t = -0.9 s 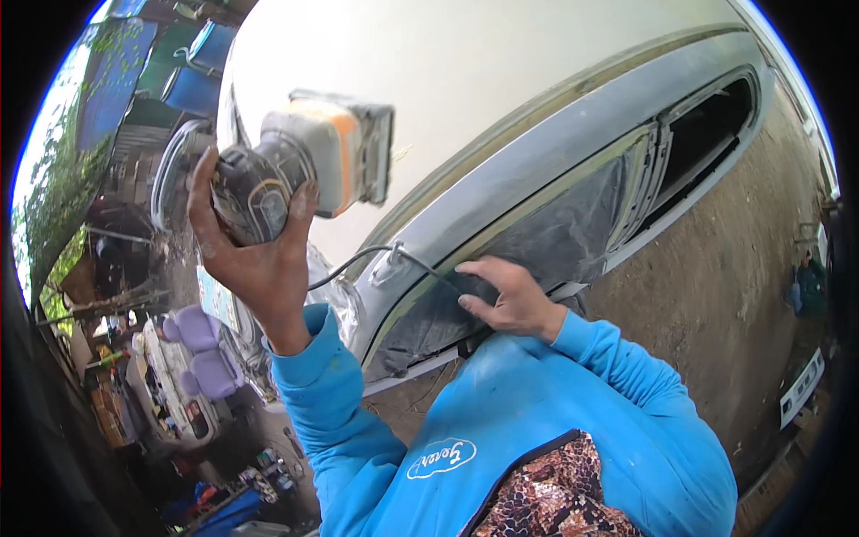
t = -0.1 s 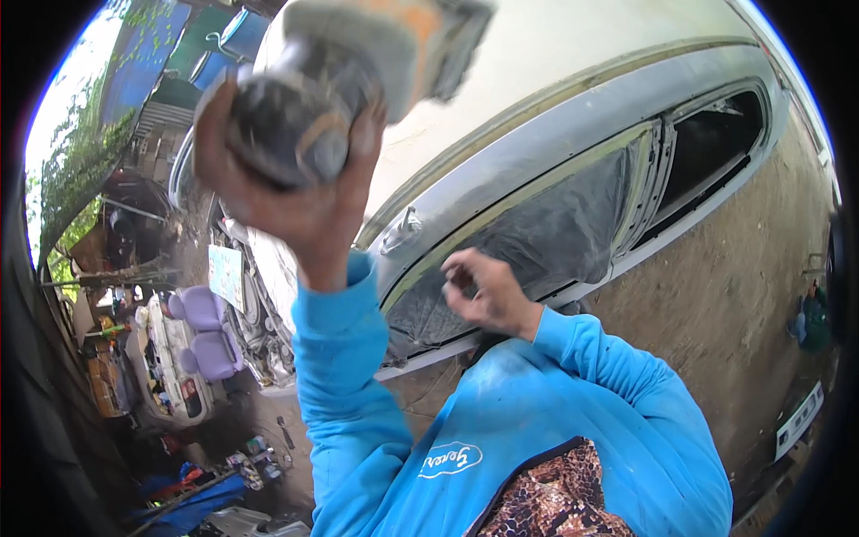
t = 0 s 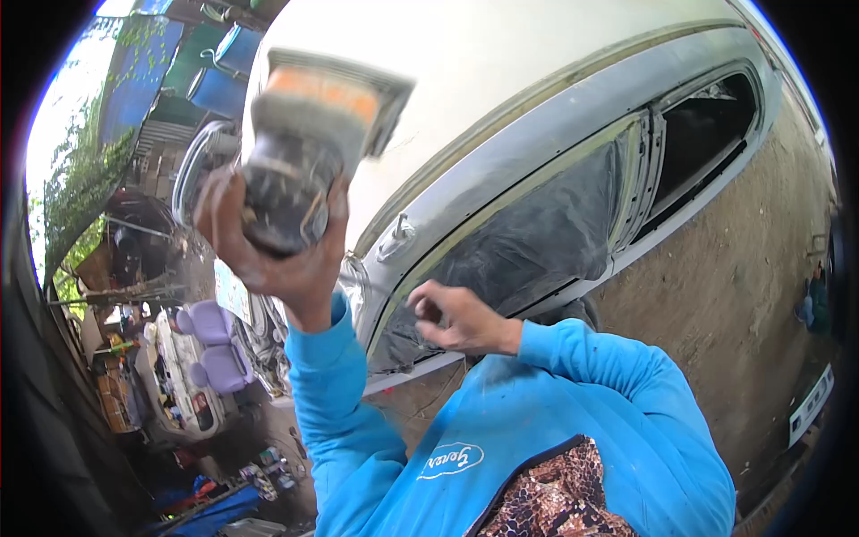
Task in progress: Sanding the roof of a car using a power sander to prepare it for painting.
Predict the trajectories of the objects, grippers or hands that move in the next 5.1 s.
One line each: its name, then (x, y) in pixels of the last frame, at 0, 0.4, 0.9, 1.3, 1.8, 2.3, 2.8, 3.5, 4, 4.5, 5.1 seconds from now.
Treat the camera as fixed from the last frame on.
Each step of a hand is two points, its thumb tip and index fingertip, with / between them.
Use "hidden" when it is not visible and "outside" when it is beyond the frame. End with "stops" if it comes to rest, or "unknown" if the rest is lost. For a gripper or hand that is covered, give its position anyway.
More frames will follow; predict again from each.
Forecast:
gray and orange power sander: (311, 150) (350, 201) (372, 195) (384, 177) (426, 139) (409, 152) (372, 190) (527, 68) (412, 142) (343, 224) (475, 85)
black power cord: (424, 309) (377, 329) (383, 325) (385, 322) (402, 304) (398, 301) (385, 325) (440, 266) (402, 300) (372, 333) (405, 244)
left hand: (339, 179)/(236, 165) (363, 227)/(351, 201) (374, 233)/(383, 185) (383, 213)/(391, 164) (419, 177)/(445, 121) (403, 190)/(421, 136) (377, 222)/(375, 179) (514, 99)/(552, 44) (408, 176)/(418, 115) (347, 245)/(325, 208) (467, 90)/(473, 28)
right hand: (422, 324)/(414, 302) (407, 349)/(393, 334) (413, 343)/(399, 332) (415, 341)/(400, 328) (428, 326)/(415, 315) (431, 324)/(417, 315) (420, 341)/(406, 332) (449, 284)/(436, 269) (429, 322)/(416, 311) (415, 344)/(399, 334) (431, 287)/(417, 260)

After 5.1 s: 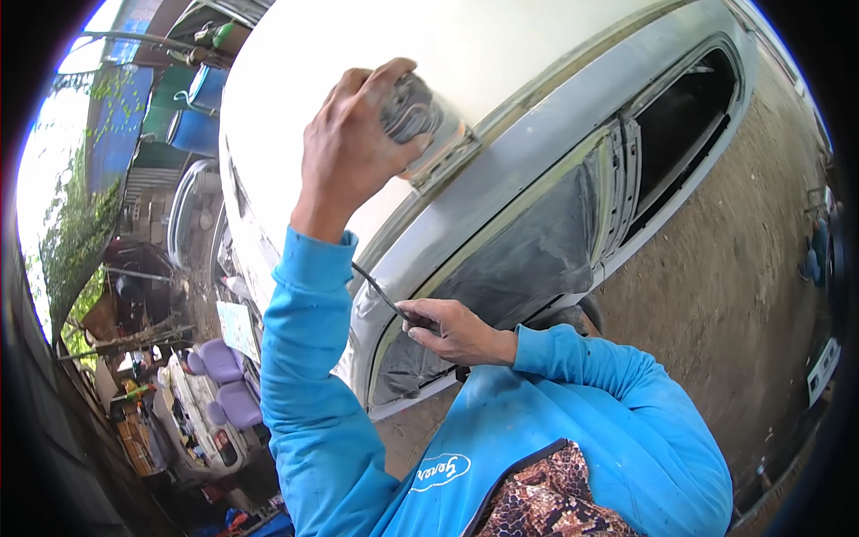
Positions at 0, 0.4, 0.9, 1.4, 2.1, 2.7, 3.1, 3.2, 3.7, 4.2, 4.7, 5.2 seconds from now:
gray and orange power sander: (423, 130) (514, 40) (370, 72) (393, 69) outside outside outside outside outside outside outside outside
black power cord: (384, 295) (434, 228) (397, 238) (411, 240) (405, 226) (471, 225) (473, 223) (476, 226) (496, 194) (501, 189) (502, 194) (518, 190)
left hand: (416, 137)/(410, 67) (512, 39)/outside (369, 49)/(326, 21) (383, 44)/(360, 13) outside outside outside outside outside outside outside outside
right hand: (414, 334)/(398, 308) (447, 281)/(437, 242) (445, 301)/(433, 278) (457, 289)/(444, 267) (556, 329)/(553, 313) (590, 355)/(594, 343) (619, 379)/(622, 370) (620, 380)/(624, 371) (633, 380)/(636, 371) (637, 385)/(640, 378) (635, 394)/(638, 387) (637, 394)/(640, 387)

